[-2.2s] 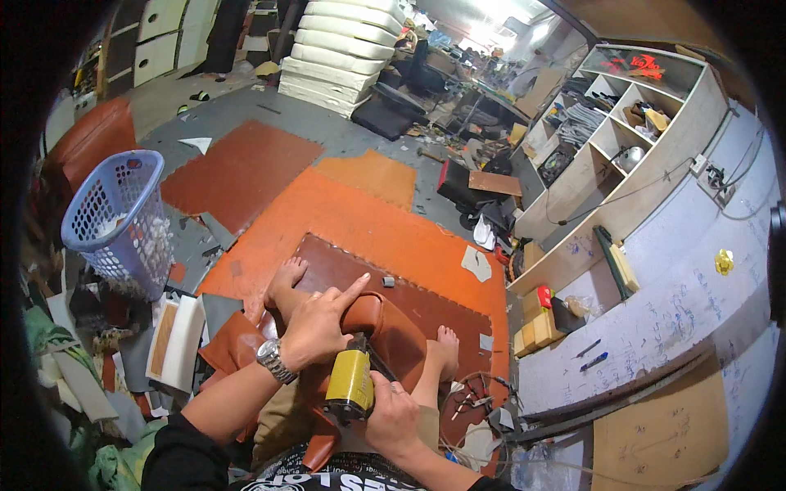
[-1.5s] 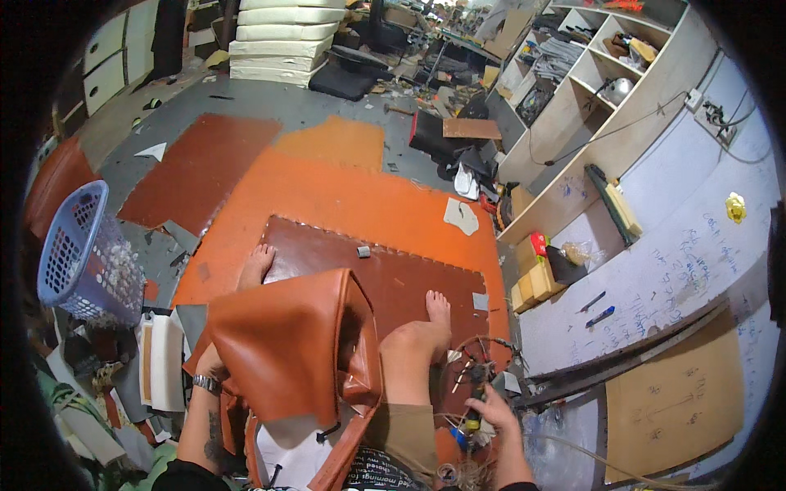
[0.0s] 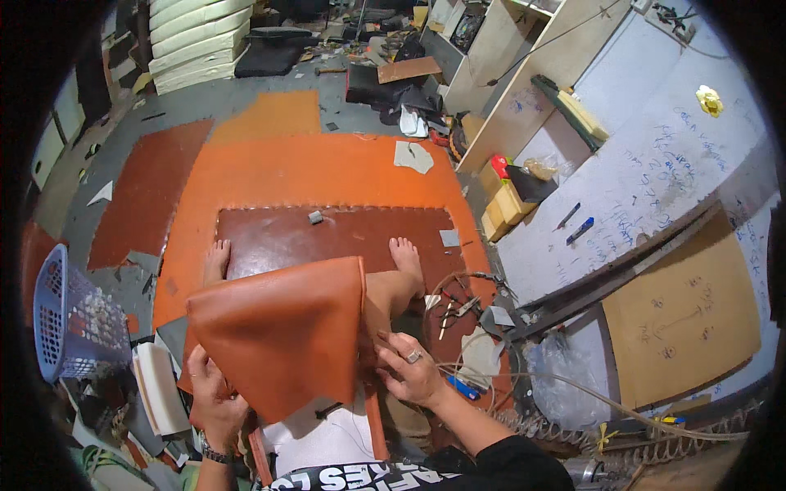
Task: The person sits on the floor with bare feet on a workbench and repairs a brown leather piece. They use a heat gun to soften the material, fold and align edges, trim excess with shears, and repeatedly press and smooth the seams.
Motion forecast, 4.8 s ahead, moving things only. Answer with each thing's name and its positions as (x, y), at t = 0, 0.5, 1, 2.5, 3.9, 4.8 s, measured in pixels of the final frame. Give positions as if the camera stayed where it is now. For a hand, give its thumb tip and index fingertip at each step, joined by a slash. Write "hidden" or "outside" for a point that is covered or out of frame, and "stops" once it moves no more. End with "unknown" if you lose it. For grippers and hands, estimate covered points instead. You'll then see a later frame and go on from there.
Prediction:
brown leather-covered chair cushion: (292, 350) (294, 326) (289, 313) (298, 304) (306, 333) (299, 352)
left hand: (254, 380)/(238, 357) (317, 359)/(292, 317) (259, 259)/(235, 256) (268, 271)/(252, 259) (331, 259)/(340, 242) (355, 294)/(353, 284)
right hand: (382, 370)/(377, 346) (378, 362)/(358, 345) (372, 337)/(355, 330) (343, 283)/(354, 239) (356, 347)/(345, 332) (340, 307)/(338, 300)

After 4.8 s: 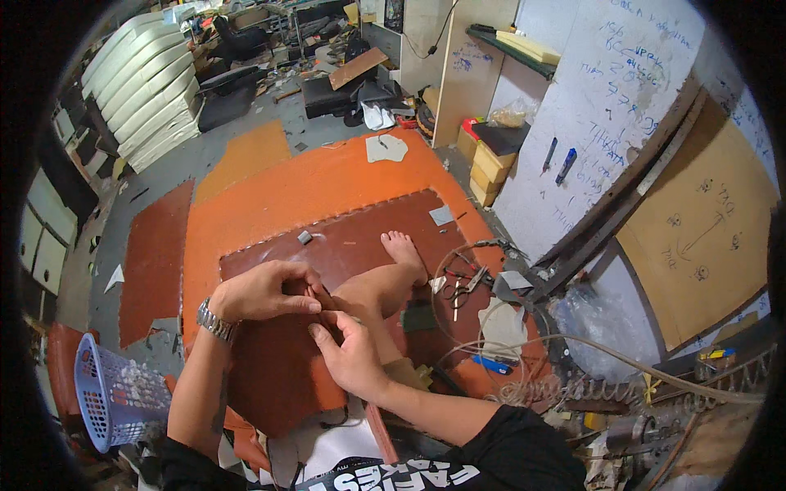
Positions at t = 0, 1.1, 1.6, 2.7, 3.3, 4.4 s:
left hand: (318, 310)/(319, 300) (319, 326)/(325, 312) (320, 322)/(317, 308) (268, 386)/(264, 326) (357, 408)/(335, 356) (210, 384)/(217, 383)
right hand: (313, 325)/(314, 318) (322, 328)/(325, 319) (319, 322)/(314, 278) (279, 377)/(294, 281) (340, 331)/(337, 285) (346, 333)/(341, 281)

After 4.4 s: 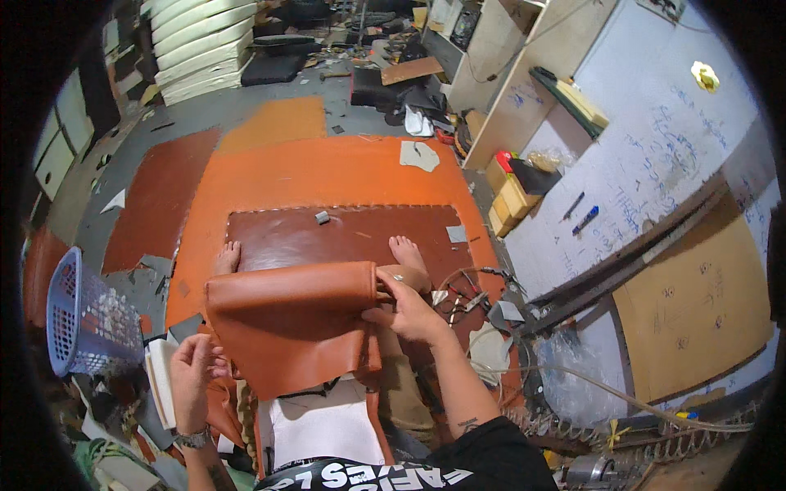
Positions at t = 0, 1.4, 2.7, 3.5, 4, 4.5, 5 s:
brown leather-covered chair cushion: (301, 344) (306, 333) (301, 330) (304, 328) (312, 327) (312, 327) (302, 336)
large metal shears: (469, 306) (469, 306) (469, 306) (470, 308) (474, 325) (464, 305) (409, 292)
left hand: (203, 337)/(210, 338) (249, 333)/(251, 339) (348, 375)/(347, 313) (343, 378)/(354, 328) (451, 429)/(473, 372) outside/(419, 480) (336, 389)/(333, 381)
right hand: (360, 319)/(366, 268) (371, 316)/(376, 265) (431, 405)/(436, 402) (440, 318)/(449, 319) (452, 336)/(469, 333) (441, 324)/(449, 310) (377, 320)/(396, 288)

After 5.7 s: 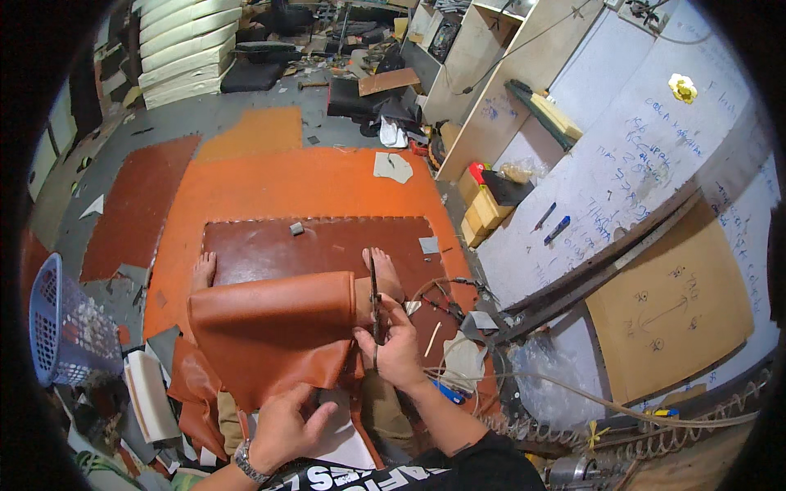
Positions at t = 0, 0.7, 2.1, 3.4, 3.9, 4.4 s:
large metal shears: (375, 309) (374, 351) (239, 445) (333, 343) stops
left hand: (331, 408)/(314, 400) (273, 377)/(295, 401) (312, 408)/(314, 379) (308, 382)/(310, 361) (312, 386)/(313, 363) (317, 389)/(315, 362)
right hand: (353, 332)/(370, 297) (356, 350)/(382, 316) (329, 408)/(334, 361) (354, 361)/(380, 333) stops

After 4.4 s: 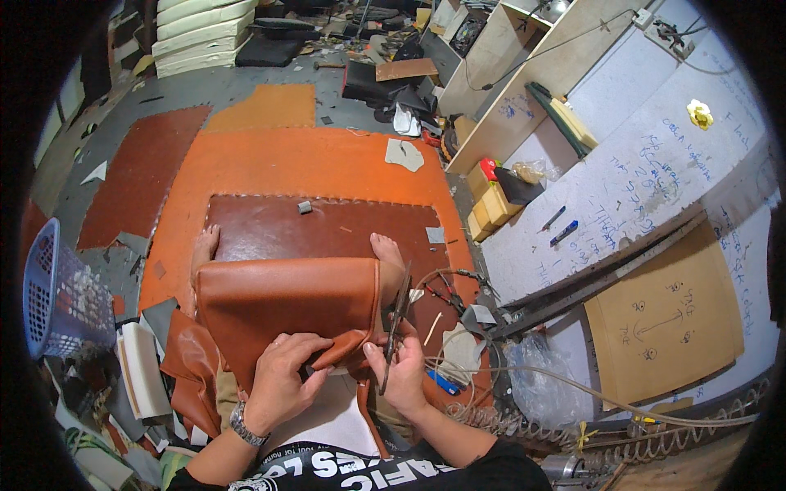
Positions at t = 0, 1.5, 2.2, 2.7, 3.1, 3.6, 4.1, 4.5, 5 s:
brown leather-covered chair cushion: (291, 322) (290, 320) (289, 319) (290, 331) (295, 331) (316, 331) (301, 349) (287, 344) (281, 324)
large metal shears: (395, 324) (393, 314) (385, 366) (415, 370) (420, 321) (422, 316) (425, 310) stops
left hand: (326, 371)/(327, 343) (331, 381)/(352, 351) (306, 348)/(320, 329) (346, 413)/(336, 400) (332, 368)/(336, 342) (356, 312)/(373, 291) (358, 328)/(368, 311) (356, 315)/(361, 299) (279, 298)/(283, 237)
right hand: (366, 346)/(391, 317) (364, 342)/(384, 305) (382, 407)/(372, 367) (415, 388)/(394, 366) (407, 331)/(416, 322) (375, 327)/(374, 321) (345, 341)/(347, 340) (345, 316)/(359, 295) (341, 309)/(346, 258)

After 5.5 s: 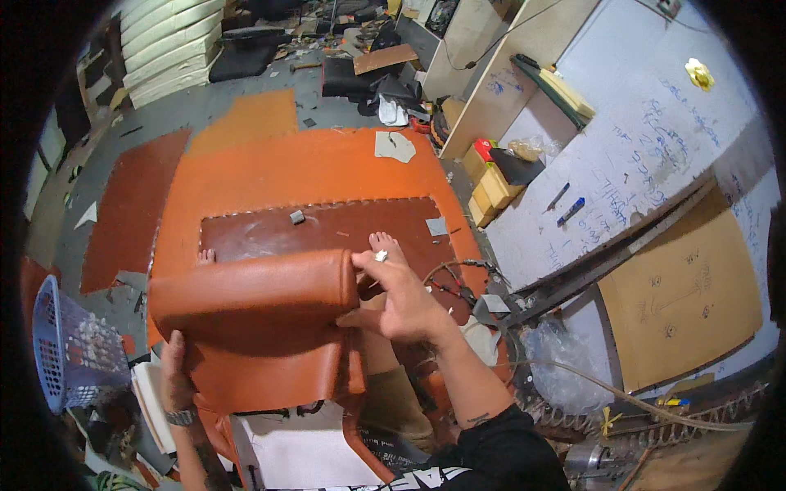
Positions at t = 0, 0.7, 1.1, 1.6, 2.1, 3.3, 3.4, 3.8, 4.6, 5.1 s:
brown leather-covered chair cushion: (264, 344) (294, 332) (289, 322) (291, 322) (289, 321) (302, 336) (303, 333) (300, 332) (298, 321) (301, 313)
left hand: (175, 332)/(187, 314) (227, 350)/(223, 343) (227, 339)/(231, 340) (216, 337)/(222, 339) (225, 333)/(223, 335) (237, 360)/(236, 361) (237, 359)/(235, 360) (227, 343)/(203, 316) (226, 331)/(207, 290) (230, 334)/(212, 293)
right hand: (344, 325)/(348, 262) (362, 303)/(363, 273) (361, 295)/(361, 260) (364, 293)/(360, 258) (356, 293)/(355, 264) (359, 288)/(349, 259) (359, 289)/(349, 258) (360, 291)/(351, 257) (345, 277)/(339, 255) (347, 270)/(343, 250)

